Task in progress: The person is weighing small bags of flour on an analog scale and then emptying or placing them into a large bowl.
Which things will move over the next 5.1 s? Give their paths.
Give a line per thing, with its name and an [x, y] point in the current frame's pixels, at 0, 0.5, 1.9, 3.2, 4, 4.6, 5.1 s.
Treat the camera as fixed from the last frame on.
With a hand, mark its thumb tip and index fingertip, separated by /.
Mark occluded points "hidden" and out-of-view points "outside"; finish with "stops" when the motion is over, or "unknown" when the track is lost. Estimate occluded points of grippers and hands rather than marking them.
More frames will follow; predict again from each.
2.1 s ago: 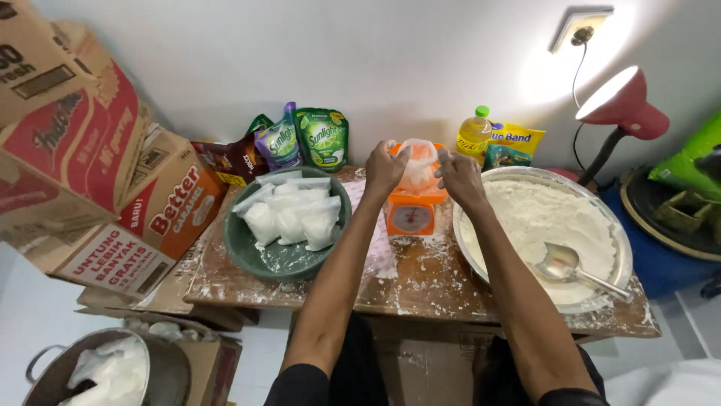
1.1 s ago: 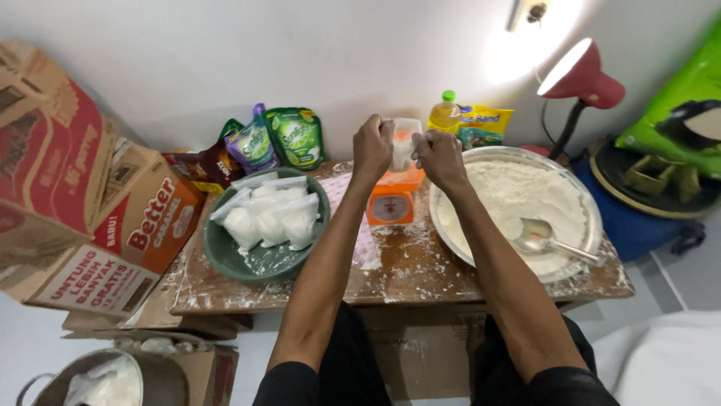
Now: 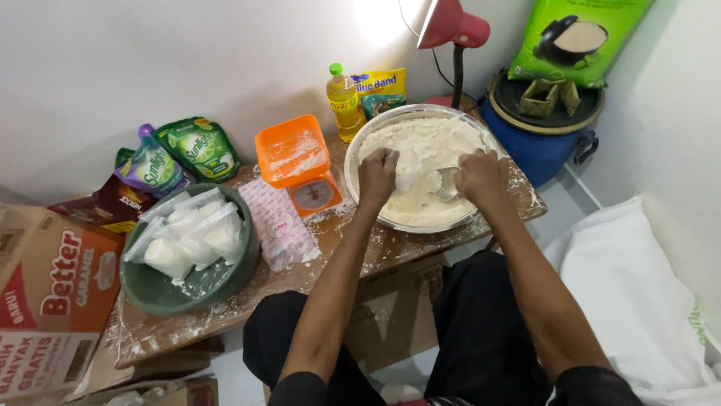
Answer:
small clear plastic bag of flour: [408, 171] [407, 179] [419, 180] [414, 179] [387, 159] [295, 118] [282, 139]
metal scoop: [449, 183] [449, 182] [433, 172] [446, 180] stops
left hand: [396, 152]/[396, 157] [393, 162]/[396, 167] [408, 168]/[409, 177] [404, 164]/[406, 169] [367, 139]/[369, 137] [262, 100]/[260, 93] [260, 131]/[259, 129]
right hand: [456, 171]/[463, 172] [467, 181]/[469, 188] [447, 166]/[453, 179] [452, 174]/[464, 177] [398, 147]/[400, 159] [301, 104]/[305, 114] [286, 130]/[290, 135]

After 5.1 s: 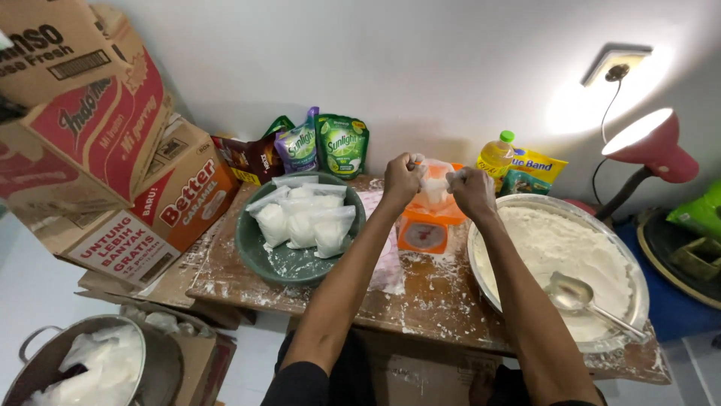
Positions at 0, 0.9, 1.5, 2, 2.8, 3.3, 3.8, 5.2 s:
small clear plastic bag of flour: [435, 182] [432, 182] [432, 182] [432, 182] [432, 182] [434, 179] [438, 177] [523, 246]
left hand: [425, 167]/[424, 165] [406, 191]/[402, 184] [403, 220]/[405, 211] [399, 220]/[401, 210] [415, 178]/[409, 172] [431, 159]/[421, 160] [429, 154]/[429, 164] [536, 223]/[522, 228]
right hand: [452, 179]/[449, 183] [469, 199]/[467, 217] [469, 224]/[468, 238] [464, 226]/[461, 237] [463, 185]/[460, 198] [447, 169]/[446, 185] [455, 169]/[450, 183] [552, 239]/[542, 245]

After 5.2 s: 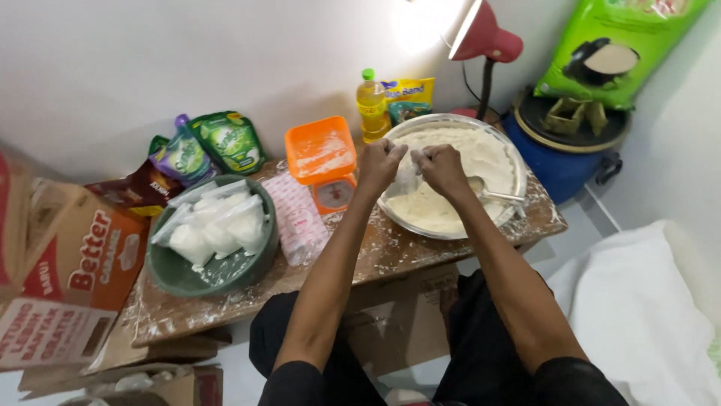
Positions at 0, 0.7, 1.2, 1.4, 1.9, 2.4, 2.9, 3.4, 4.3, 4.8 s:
small clear plastic bag of flour: [406, 171] [430, 187] [431, 191] [430, 190] [430, 192] [429, 188] [429, 189] [428, 190] [432, 187] [440, 177]
metal scoop: [477, 188] [466, 192] [467, 191] [468, 190] [480, 184] [454, 187] [439, 181] [436, 181] [465, 189] [460, 189]
left hand: [404, 147]/[397, 156] [422, 171]/[421, 176] [422, 174]/[421, 179] [422, 174]/[420, 179] [420, 177]/[418, 181] [423, 176]/[421, 181] [421, 174]/[420, 179] [420, 175]/[418, 178] [422, 174]/[421, 177] [431, 159]/[430, 162]
right hand: [420, 156]/[414, 165] [486, 183]/[487, 187] [488, 190]/[487, 199] [490, 194]/[490, 201] [500, 196]/[506, 198] [476, 190]/[480, 196] [460, 170]/[460, 185] [460, 171]/[460, 184] [486, 185]/[488, 196] [447, 170]/[452, 177]

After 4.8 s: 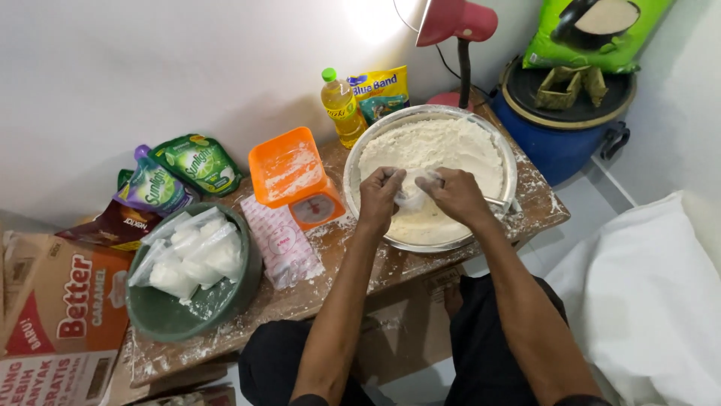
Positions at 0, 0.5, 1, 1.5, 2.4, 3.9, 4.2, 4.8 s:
small clear plastic bag of flour: [413, 189] [408, 178] [357, 160] [276, 149] [272, 161] stops
left hand: [402, 170]/[403, 172] [392, 165]/[384, 158] [331, 147]/[325, 144] [238, 138]/[233, 136] [225, 151]/[232, 154] [235, 230]/[241, 222] [229, 219]/[235, 212] [230, 179]/[232, 175]
right hand: [420, 182]/[429, 187] [423, 166]/[420, 178] [370, 147]/[369, 160] [280, 130]/[284, 144] [267, 142]/[288, 155] [306, 194]/[316, 208] [304, 188]/[313, 202] [295, 161]/[301, 173]

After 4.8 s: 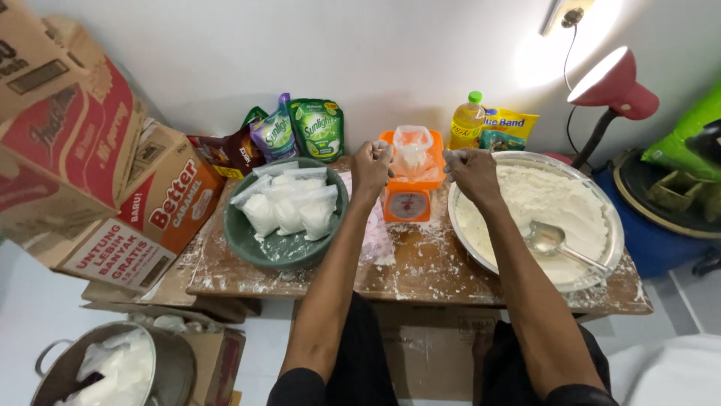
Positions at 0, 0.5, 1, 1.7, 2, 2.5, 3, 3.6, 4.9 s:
small clear plastic bag of flour: [412, 150] [412, 149] [415, 147] [458, 156] [489, 178] [511, 223] [512, 227] stops
left hand: [388, 147]/[385, 146] [403, 127]/[397, 135] [401, 130]/[400, 140] [452, 135]/[445, 142] [490, 155]/[478, 160] [521, 198]/[516, 200] [511, 209]/[507, 213] [506, 210]/[502, 216] [508, 214]/[503, 216]
right hand: [447, 155]/[443, 168] [426, 135]/[428, 154] [430, 137]/[425, 149] [481, 145]/[471, 158] [516, 171]/[509, 184] [534, 206]/[527, 214] [576, 243]/[579, 244] [584, 257]/[581, 264] [586, 264]/[589, 269]

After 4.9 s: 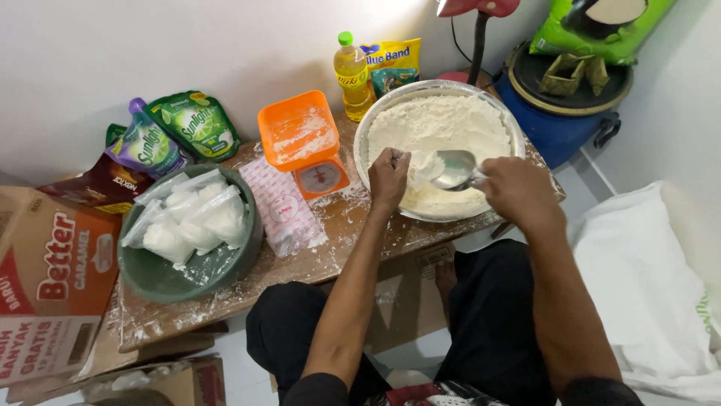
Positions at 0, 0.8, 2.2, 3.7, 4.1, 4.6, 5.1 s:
small clear plastic bag of flour: [420, 169] [417, 167] [428, 157] [351, 117] [291, 108] [286, 118] [280, 123]
metal scoop: [454, 170] [429, 157] [453, 172] stops
left hand: [406, 155]/[404, 158] [406, 153]/[403, 156] [409, 140]/[414, 139] [327, 95]/[322, 97] [261, 91]/[257, 91] [259, 100]/[262, 111] [234, 123]/[242, 132]
right hand: [480, 185]/[486, 188] [449, 142]/[449, 158] [453, 139]/[456, 157] [369, 99]/[369, 116] [300, 86]/[304, 101] [291, 98]/[304, 116] [306, 104]/[318, 127]

